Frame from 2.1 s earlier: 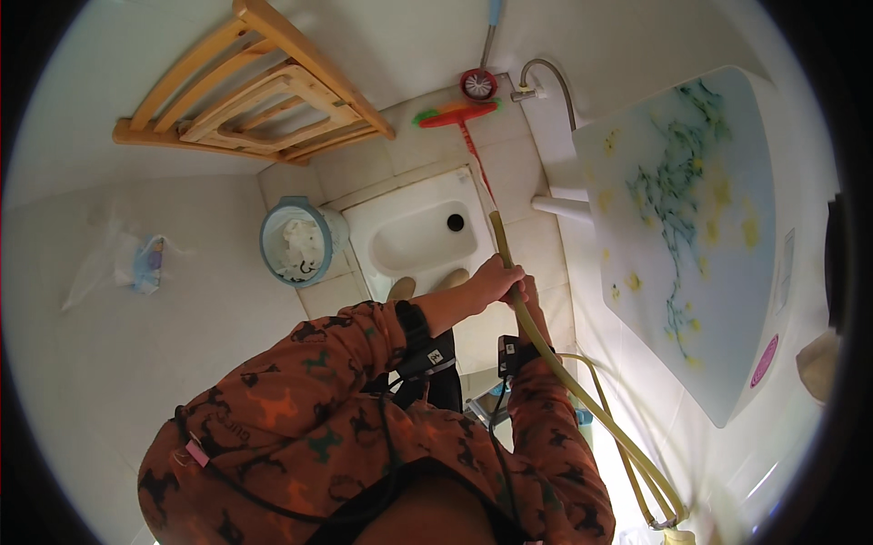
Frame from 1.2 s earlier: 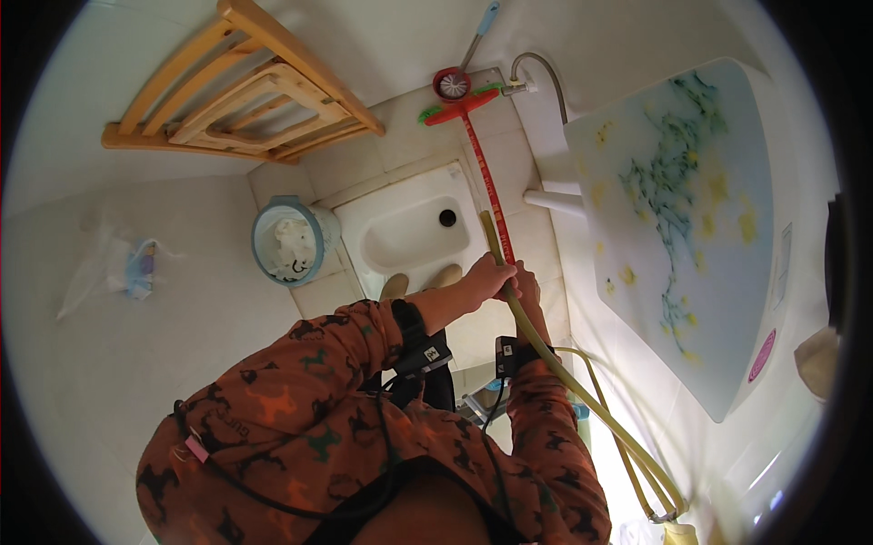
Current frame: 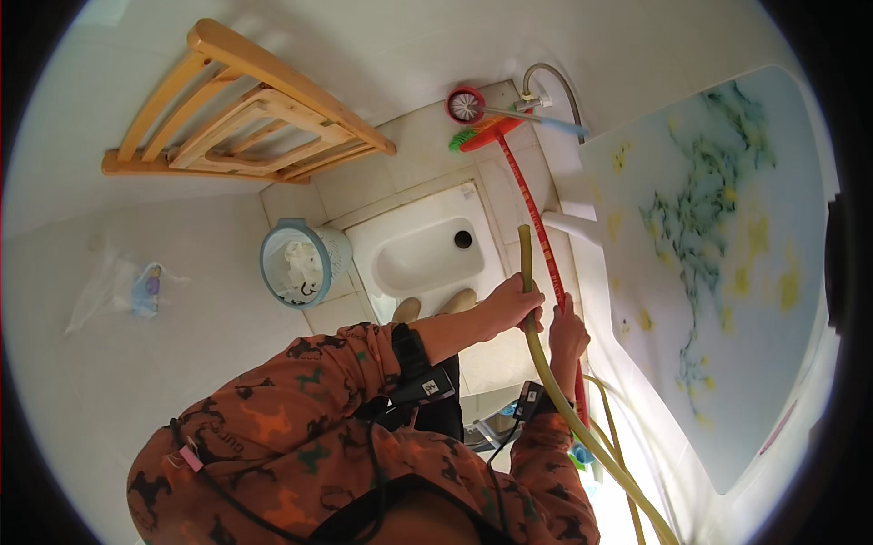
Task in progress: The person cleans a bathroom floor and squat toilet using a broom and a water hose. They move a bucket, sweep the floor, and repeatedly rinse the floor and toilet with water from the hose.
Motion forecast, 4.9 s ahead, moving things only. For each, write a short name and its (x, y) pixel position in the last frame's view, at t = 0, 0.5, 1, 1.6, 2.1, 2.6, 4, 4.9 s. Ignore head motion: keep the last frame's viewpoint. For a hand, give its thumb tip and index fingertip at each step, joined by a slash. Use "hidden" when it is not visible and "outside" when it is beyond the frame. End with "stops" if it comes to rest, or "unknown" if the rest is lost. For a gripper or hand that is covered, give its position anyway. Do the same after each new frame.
red broom with green bristles: (529, 204) (521, 216) (456, 193) (506, 186) (511, 174) (525, 208) (442, 312) (471, 225)
yellow water hose: (557, 395) (555, 412) (524, 434) (550, 397) (558, 406) (537, 442) (503, 500) (505, 490)
left hand: (542, 296)/(536, 298) (533, 303)/(527, 302) (498, 327)/(492, 330) (524, 298)/(519, 298) (538, 290)/(534, 288) (514, 317)/(510, 315) (473, 379)/(468, 385) (489, 361)/(485, 364)
right hand: (558, 307)/(570, 294) (557, 316)/(571, 296) (510, 344)/(525, 329) (531, 271)/(535, 269) (551, 262)/(559, 260) (553, 311)/(563, 300) (436, 418)/(441, 426) (476, 339)/(488, 335)

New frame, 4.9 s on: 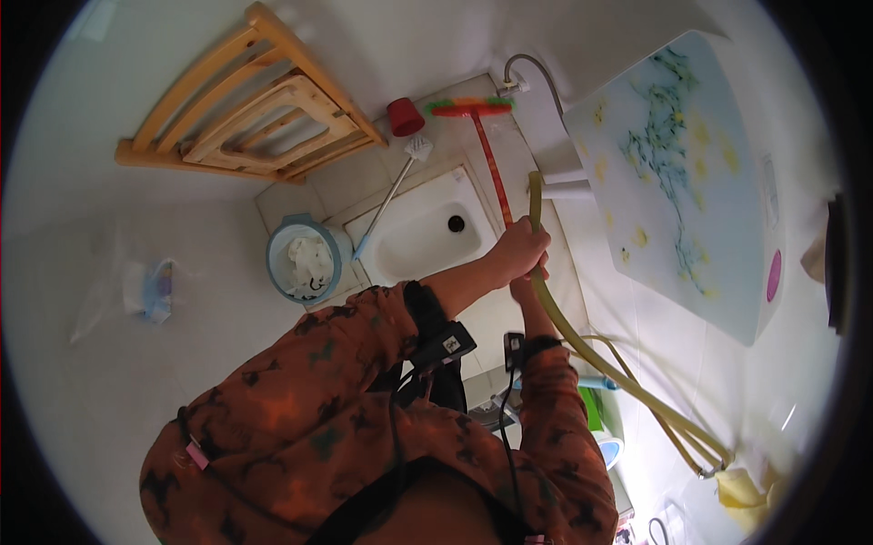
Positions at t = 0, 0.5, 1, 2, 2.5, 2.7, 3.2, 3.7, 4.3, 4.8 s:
red broom with green bristles: (494, 170) (506, 169) (517, 160) (496, 131) (507, 105) (503, 113) (473, 156) (514, 162) (523, 227) (512, 328)
yellow water hose: (587, 352) (599, 300) (614, 296) (626, 344) (641, 360) (667, 395) (609, 438) (610, 365) (611, 373) (580, 419)
left hand: (547, 237)/(544, 243) (561, 199)/(557, 201) (576, 195)/(572, 199) (593, 211)/(587, 212) (602, 193)/(590, 197) (644, 205)/(630, 207) (591, 268)/(581, 268) (578, 238)/(573, 241) (569, 254)/(563, 257) (524, 318)/(519, 325)
right hand: (513, 262)/(519, 262) (539, 249)/(537, 265) (548, 244)/(552, 258) (533, 258)/(539, 256) (539, 238)/(549, 215) (551, 286)/(565, 263) (514, 282)/(526, 260) (532, 258)/(535, 260) (528, 276)/(525, 297) (501, 399)/(496, 408)

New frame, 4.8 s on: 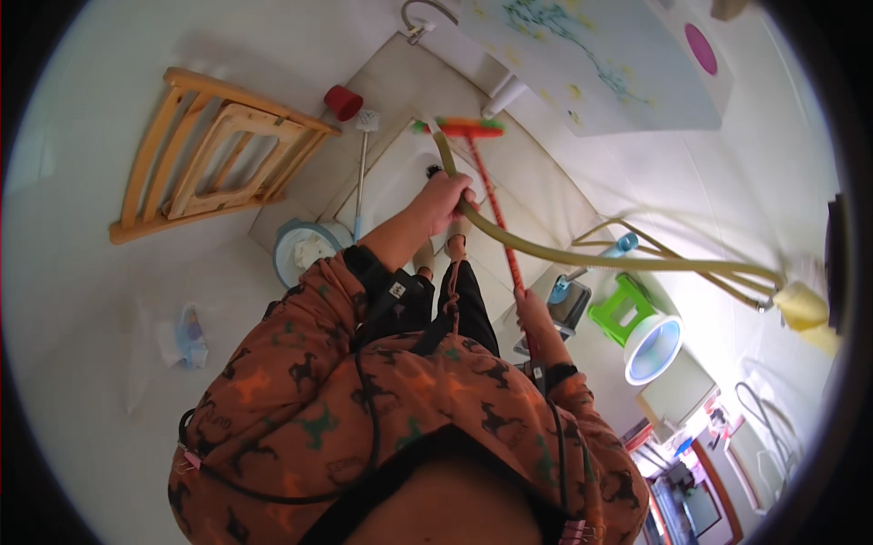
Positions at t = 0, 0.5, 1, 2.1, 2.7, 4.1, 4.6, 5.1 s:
red broom with green bristles: (498, 215) (482, 265) (494, 276) (515, 302) (444, 137) (551, 290) (610, 267) (634, 251)
yellow water hose: (580, 259) (583, 279) (591, 296) (575, 300) (558, 281) (602, 306) (639, 244) (653, 189)
left hand: (471, 179)/(470, 187) (470, 215)/(469, 220) (475, 241)/(472, 247) (471, 251)/(468, 259) (465, 220)/(464, 231) (476, 270)/(472, 274) (481, 233)/(483, 239) (482, 155)/(491, 159)
right hand: (517, 287)/(519, 300) (491, 316)/(492, 326) (488, 316)/(487, 333) (504, 336)/(500, 349) (480, 198)/(491, 203) (597, 367)/(609, 363) (646, 259)/(650, 252) (662, 241)/(663, 236)

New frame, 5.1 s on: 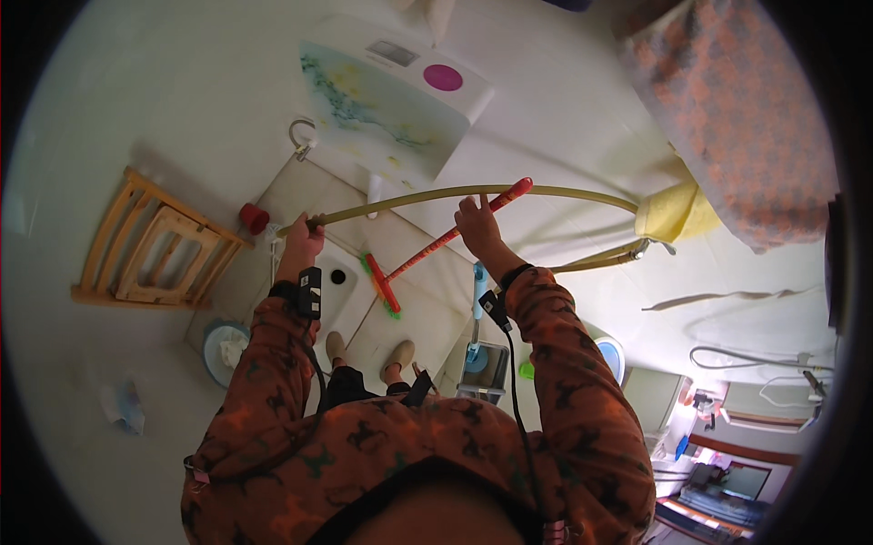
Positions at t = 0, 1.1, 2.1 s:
red broom with green bristles: (441, 241) (469, 257) (469, 257)
yellow water hose: (457, 191) (452, 231) (432, 213)
left hand: (302, 213)/(308, 214) (326, 256)/(329, 260) (103, 239)/(94, 237)
right hand: (464, 221)/(465, 218) (528, 260)/(555, 230) (362, 217)/(366, 212)

